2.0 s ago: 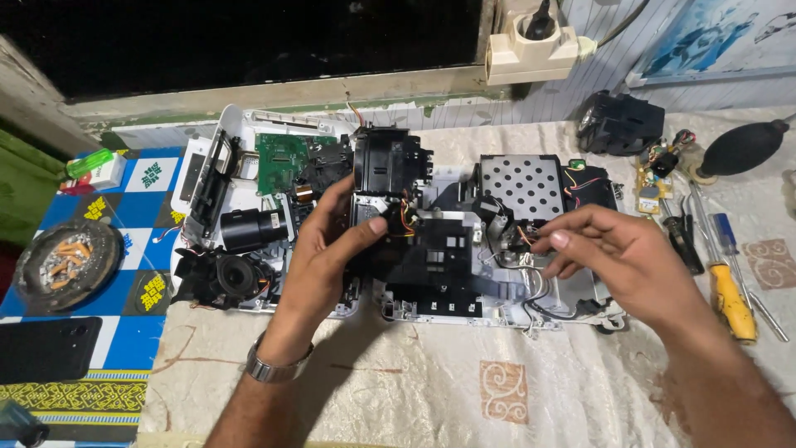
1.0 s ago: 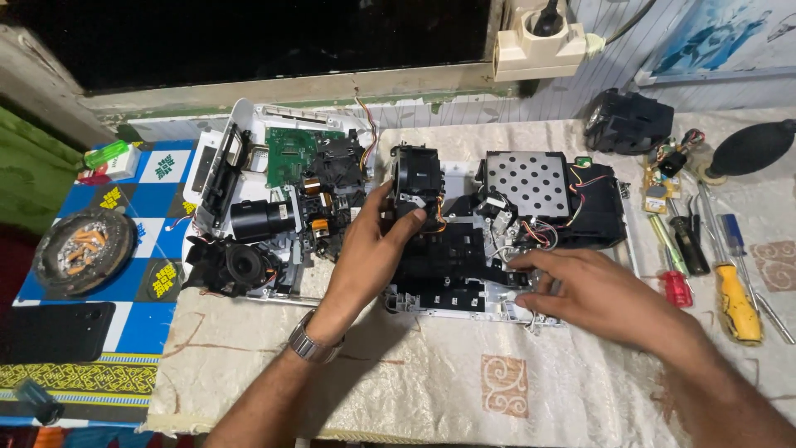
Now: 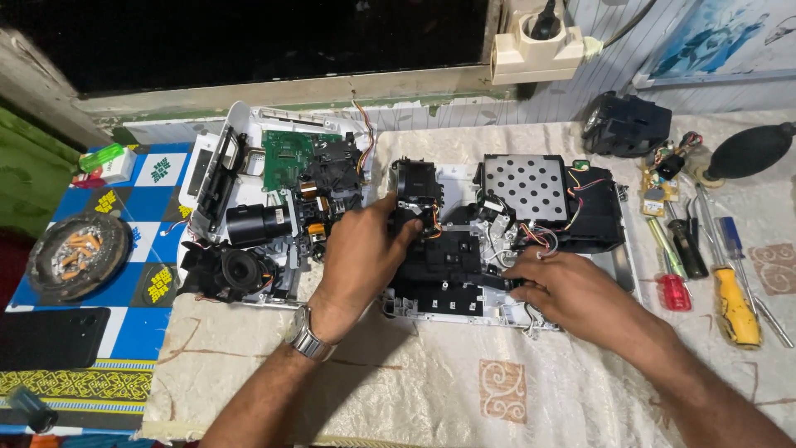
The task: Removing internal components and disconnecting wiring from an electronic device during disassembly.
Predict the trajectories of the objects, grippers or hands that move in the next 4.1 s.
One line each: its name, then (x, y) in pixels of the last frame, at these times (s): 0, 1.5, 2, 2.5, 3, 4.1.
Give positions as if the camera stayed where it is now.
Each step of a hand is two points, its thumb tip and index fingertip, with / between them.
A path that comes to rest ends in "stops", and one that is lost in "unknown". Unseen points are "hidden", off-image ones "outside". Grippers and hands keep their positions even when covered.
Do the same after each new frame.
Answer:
black blower fan and duct assembly: (434, 238) (430, 232) (427, 222) (431, 232) (430, 228) (425, 226)
left hand: (419, 228)/(400, 204) (407, 209)/(393, 193) (411, 205)/(394, 173) (408, 213)/(398, 191) (402, 219)/(394, 181) (399, 219)/(389, 186)
right hand: (518, 301)/(510, 288) (522, 292)/(510, 264) (517, 287)/(506, 255) (510, 288)/(504, 265) (512, 289)/(500, 269) (510, 315)/(496, 293)

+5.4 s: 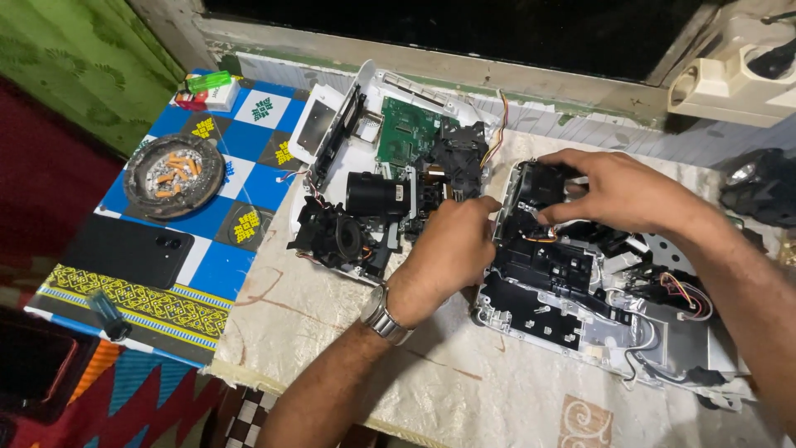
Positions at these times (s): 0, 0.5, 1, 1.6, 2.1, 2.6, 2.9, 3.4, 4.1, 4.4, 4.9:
left hand: (475, 245)/(503, 217) (481, 252)/(496, 245) (494, 258)/(497, 258) (520, 240)/(509, 220) (525, 239)/(509, 240) (524, 238)/(508, 239) (532, 241)/(506, 237) (530, 236)/(505, 237) stops
right hand: (540, 222)/(540, 165) (540, 222)/(537, 162) (546, 218)/(538, 162) (548, 218)/(549, 174) (668, 257)/(650, 248) (608, 306)/(601, 275) (605, 306)/(598, 278) (602, 298)/(597, 265) (597, 283)/(582, 254) (599, 283)/(578, 255) (598, 285)/(578, 260)

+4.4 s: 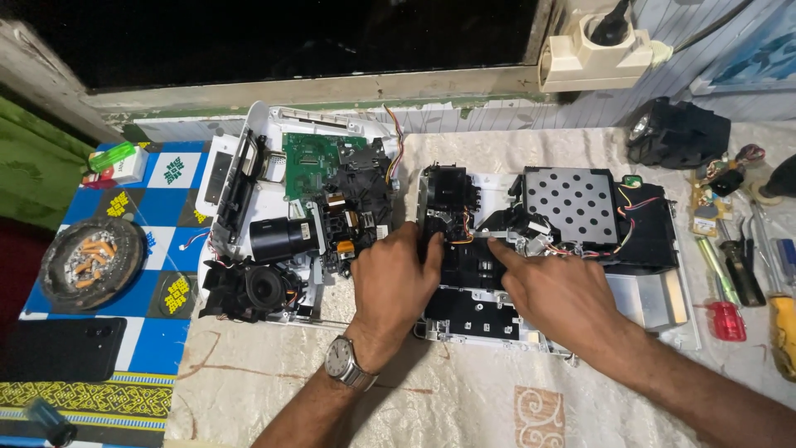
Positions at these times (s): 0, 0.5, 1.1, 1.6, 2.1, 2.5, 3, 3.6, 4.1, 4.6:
right hand: (515, 274)/(496, 249) (513, 277)/(496, 254) (512, 275)/(492, 249) (513, 275)/(495, 243) (502, 271)/(492, 243) (504, 276)/(494, 243) (493, 283)/(491, 240) (541, 312)/(535, 284) (529, 302)/(525, 280) (547, 313)/(537, 292)

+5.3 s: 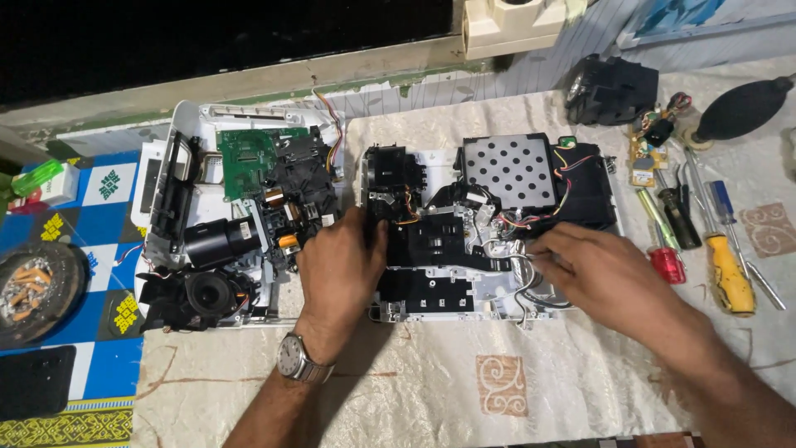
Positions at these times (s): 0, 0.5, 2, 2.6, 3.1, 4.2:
black blower fan and duct assembly: (412, 221) (413, 220) (404, 223) (403, 221) (394, 204) (420, 234)
left hand: (384, 222)/(363, 231) (384, 232)/(359, 239) (441, 274)/(461, 260) (434, 281)/(458, 256) (433, 248)/(449, 223) (447, 190)/(451, 177)
right hand: (534, 269)/(529, 253) (527, 256)/(526, 251) (498, 252)/(492, 255) (486, 259)/(486, 255) (486, 266)/(475, 254) (478, 263)/(473, 246)

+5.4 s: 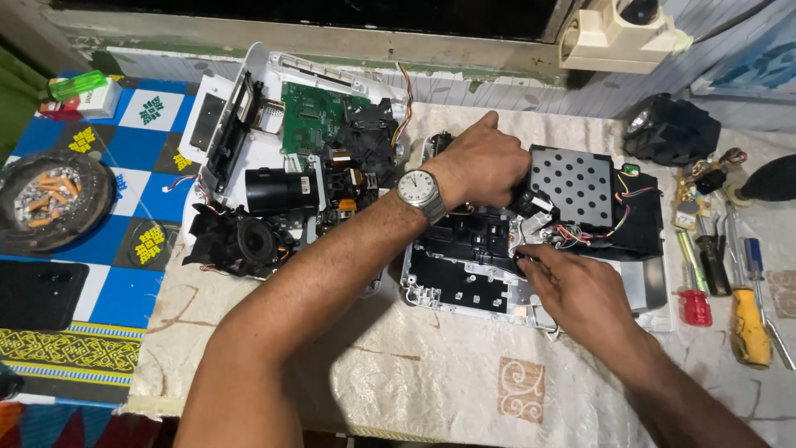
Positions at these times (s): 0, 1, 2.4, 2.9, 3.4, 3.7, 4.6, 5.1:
black blower fan and duct assembly: (460, 224) (454, 192) (462, 197) (465, 197) (464, 198) (467, 200) stops
left hand: (503, 195)/(503, 190) (486, 238)/(486, 241) (495, 259)/(520, 239) (498, 248)/(520, 237) (498, 247)/(518, 231) (498, 255)/(516, 237) (499, 257)/(515, 245) (496, 254)/(519, 240)
right hand: (529, 274)/(521, 257) (537, 291)/(525, 276) (534, 296)/(523, 258) stops

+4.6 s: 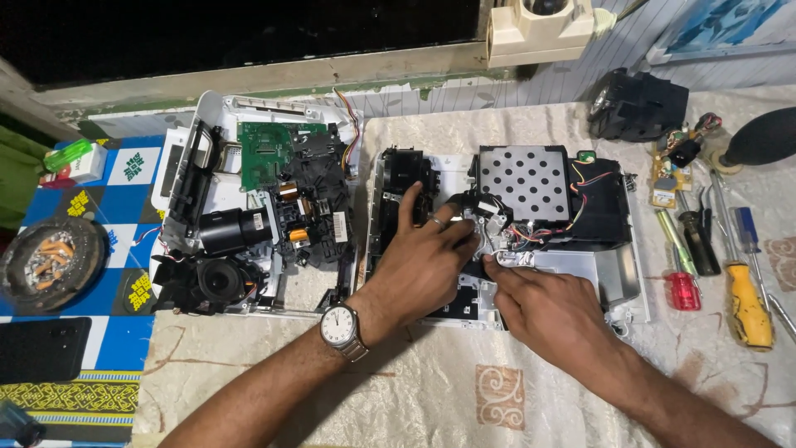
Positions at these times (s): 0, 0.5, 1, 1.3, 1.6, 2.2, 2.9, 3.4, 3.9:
black blower fan and duct assembly: (420, 209) (422, 210) (411, 194) (410, 198) (410, 202) stops
left hand: (454, 263)/(470, 249) (452, 260)/(473, 243) (450, 257)/(468, 249) (460, 252)/(463, 252) (464, 245)/(471, 249) (446, 251)/(465, 247) (458, 248)/(466, 247) (465, 249)/(462, 253) (453, 246)/(465, 243)
right hand: (501, 293)/(487, 259) (502, 293)/(487, 258) (501, 293)/(487, 257) (500, 293)/(486, 259) (503, 290)/(490, 275) (500, 277)/(481, 251) stops

